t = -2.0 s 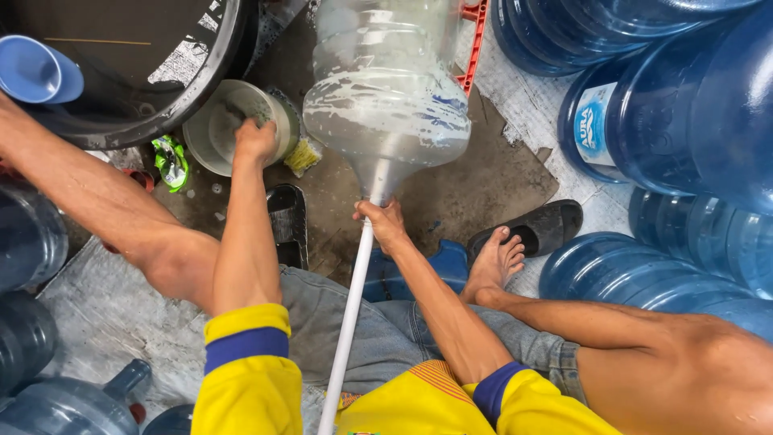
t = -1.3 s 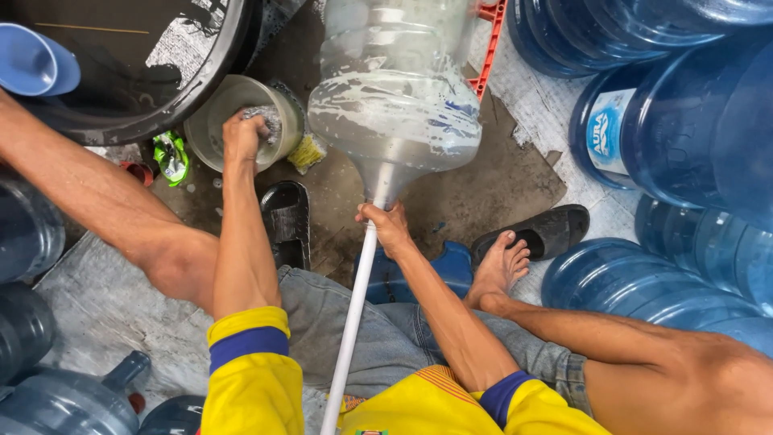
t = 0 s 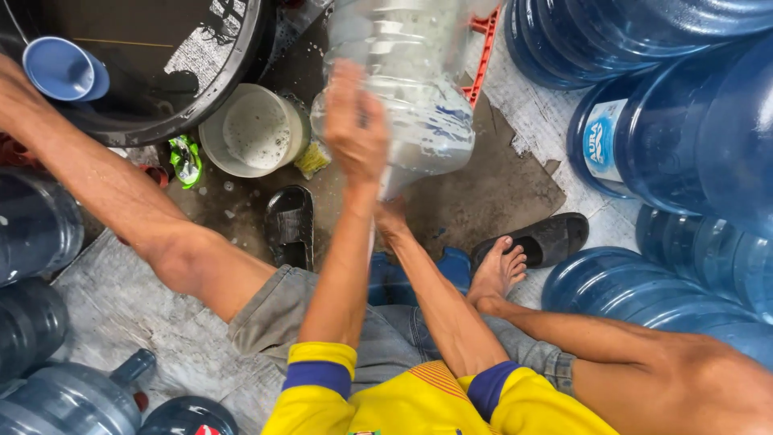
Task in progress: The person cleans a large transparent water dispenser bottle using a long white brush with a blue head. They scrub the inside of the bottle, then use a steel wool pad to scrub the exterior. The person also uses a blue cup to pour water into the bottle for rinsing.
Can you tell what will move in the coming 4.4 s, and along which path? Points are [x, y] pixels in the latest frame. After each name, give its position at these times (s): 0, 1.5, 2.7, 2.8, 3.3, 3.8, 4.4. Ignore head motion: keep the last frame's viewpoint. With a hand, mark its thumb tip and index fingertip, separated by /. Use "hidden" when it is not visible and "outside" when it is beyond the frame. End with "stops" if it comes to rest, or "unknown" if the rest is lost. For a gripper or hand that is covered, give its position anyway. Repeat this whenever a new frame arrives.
large clear water bottle with red handle: [401, 82] [397, 50] [389, 52] [395, 55] [406, 65] [409, 82] [399, 84]
steel wool pad: [356, 106] hidden hidden hidden hidden [334, 96] [329, 120]
left hand: [381, 97]/[367, 68] [387, 96]/[369, 66] [358, 105]/[343, 81] [400, 112]/[383, 80] [366, 100]/[352, 74] [331, 93]/[324, 73] [344, 110]/[333, 107]
right hand: [356, 197]/[368, 189] [460, 33]/[487, 7] [451, 39]/[473, 4] [459, 45]/[488, 21] [473, 48]/[501, 25] stops

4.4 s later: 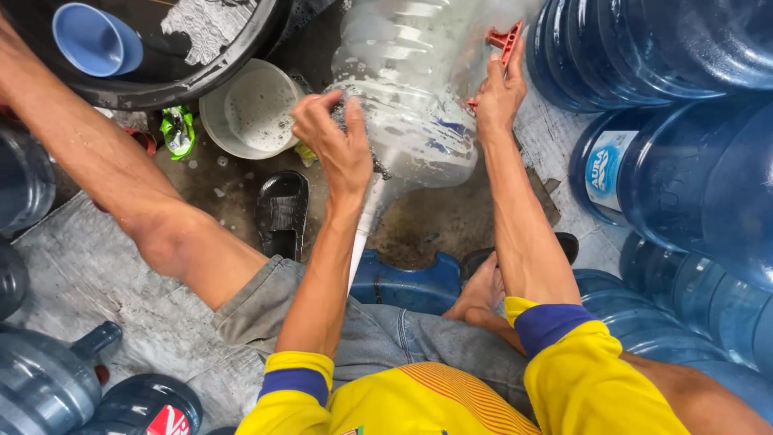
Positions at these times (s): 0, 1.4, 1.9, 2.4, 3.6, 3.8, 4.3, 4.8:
large clear water bottle with red handle: [413, 82] [406, 82] [398, 74] [412, 79] [389, 46] [412, 41] [421, 35] [427, 33]
steel wool pad: [339, 111] [346, 133] [379, 146] [328, 122] [342, 169] stops
blue plastic cup: [97, 41] [97, 41] [97, 41] [97, 41] [90, 32] [90, 31] [230, 18] [219, 16]
left hand: [361, 106]/[349, 101] [368, 128]/[367, 130] [393, 135]/[387, 133] [333, 105]/[340, 106] unknown
right hand: [495, 57]/[524, 36] [489, 51]/[520, 29] [485, 46]/[517, 24] [482, 42]/[513, 14] [373, 83]/[443, 15] [372, 82]/[442, 18] [377, 88]/[370, 67] [378, 85]/[371, 65]

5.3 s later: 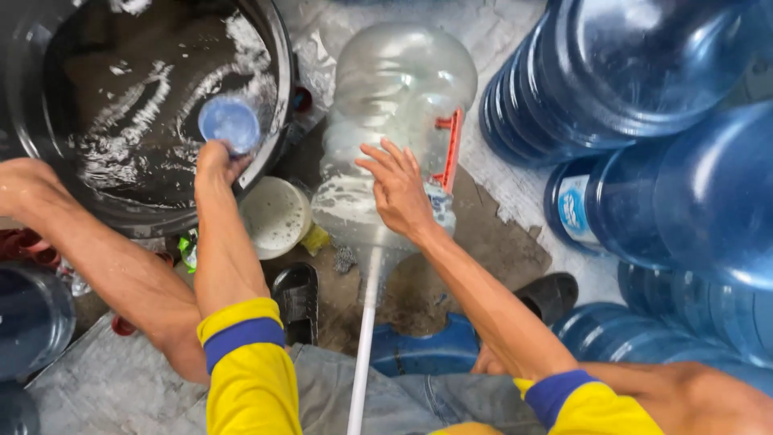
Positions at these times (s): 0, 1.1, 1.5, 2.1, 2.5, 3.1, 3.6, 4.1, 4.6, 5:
large clear water bottle with red handle: [393, 135] [397, 159] [391, 159] [406, 164] [422, 154] [410, 145] [411, 145] [410, 145] [414, 153] [411, 143]
long white brush with blue head: [368, 309] [368, 309] [372, 319] [395, 342] [396, 332] [385, 314] [392, 315] stops
blue plastic cup: [230, 124] [218, 124] [199, 135] stops
left hand: [226, 148]/[232, 141] [239, 147]/[239, 138] [377, 335]/[354, 318] [384, 344]/[395, 350] [400, 333]/[392, 348] [397, 331]/[392, 345] [402, 340]/[396, 349] [410, 354]/[398, 358] [410, 343]/[399, 346] [409, 352]/[398, 354]
right hand: [373, 182]/[354, 164] [381, 247]/[404, 220] [359, 273]/[359, 272] [367, 274]/[364, 269] [379, 273]/[371, 272] [379, 276]/[367, 268] [383, 274]/[369, 255] stops

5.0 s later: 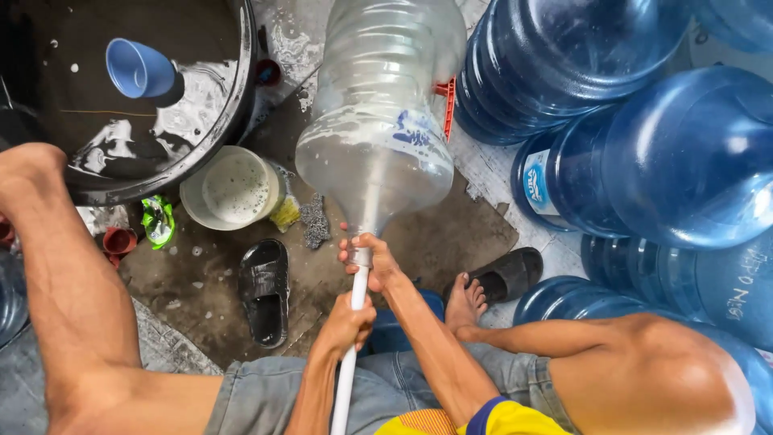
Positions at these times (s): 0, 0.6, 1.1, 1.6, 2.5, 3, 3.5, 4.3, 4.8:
left hand: [376, 311]/[366, 313] [373, 307]/[359, 306] [376, 315]/[360, 306] [374, 307]/[365, 308] [358, 305]/[359, 336] [361, 298]/[359, 323] [362, 304]/[359, 332] [360, 307]/[358, 329] [368, 316]/[358, 331]

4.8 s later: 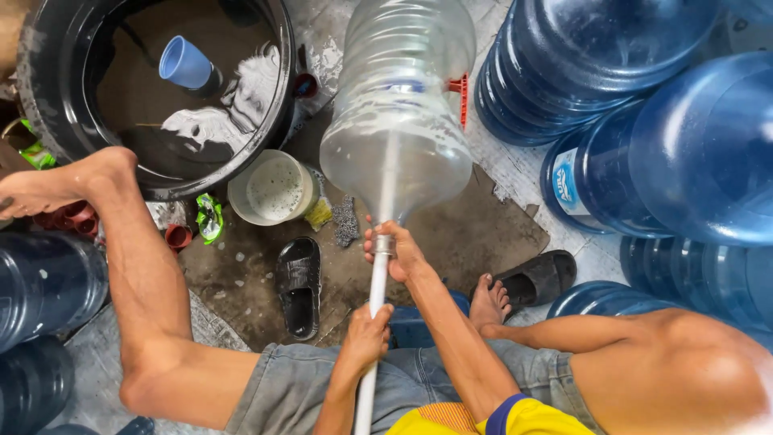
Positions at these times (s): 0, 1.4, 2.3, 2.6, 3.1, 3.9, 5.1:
long white brush with blue head: [380, 263] [381, 267] [376, 260] [377, 266] [380, 258] [375, 254] [379, 243]
left hand: [391, 307]/[382, 321] [389, 305]/[382, 314] [384, 288]/[378, 298] [387, 303]/[385, 316] [394, 298]/[387, 297] [389, 288]/[383, 289] [388, 296]/[385, 296]
right hand: [376, 231]/[368, 219] [376, 237]/[365, 225] [371, 229]/[361, 220] [368, 235]/[360, 238] [364, 240]/[365, 239] [362, 230]/[360, 234] [365, 234]/[367, 241]

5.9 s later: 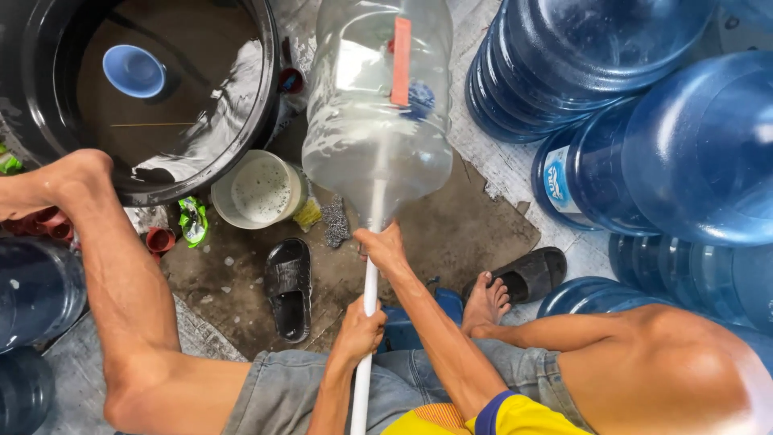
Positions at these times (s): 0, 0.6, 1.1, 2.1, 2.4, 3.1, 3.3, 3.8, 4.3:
large clear water bottle with red handle: [379, 97] [395, 92] [393, 89] [392, 87] [382, 88] [398, 91] [395, 91] [396, 93] [387, 85]
long white brush with blue head: [373, 242] [371, 232] [373, 237] [373, 235] [378, 230] [378, 227] [380, 226] [367, 229] [370, 228]
left hand: [384, 320]/[375, 315] [374, 311]/[366, 310] [386, 279]/[384, 276] [379, 279]/[379, 298] [375, 274]/[379, 296] [379, 277]/[382, 298] [375, 281]/[380, 305] [375, 284]/[371, 309] [373, 308]/[372, 337]
right hand: [359, 235]/[367, 235] [356, 220]/[364, 220] [362, 224]/[372, 218] [356, 221]/[369, 217] [358, 223]/[371, 219] [359, 218]/[370, 217] [358, 218]/[369, 217] [356, 214]/[359, 219] [354, 211]/[364, 210]

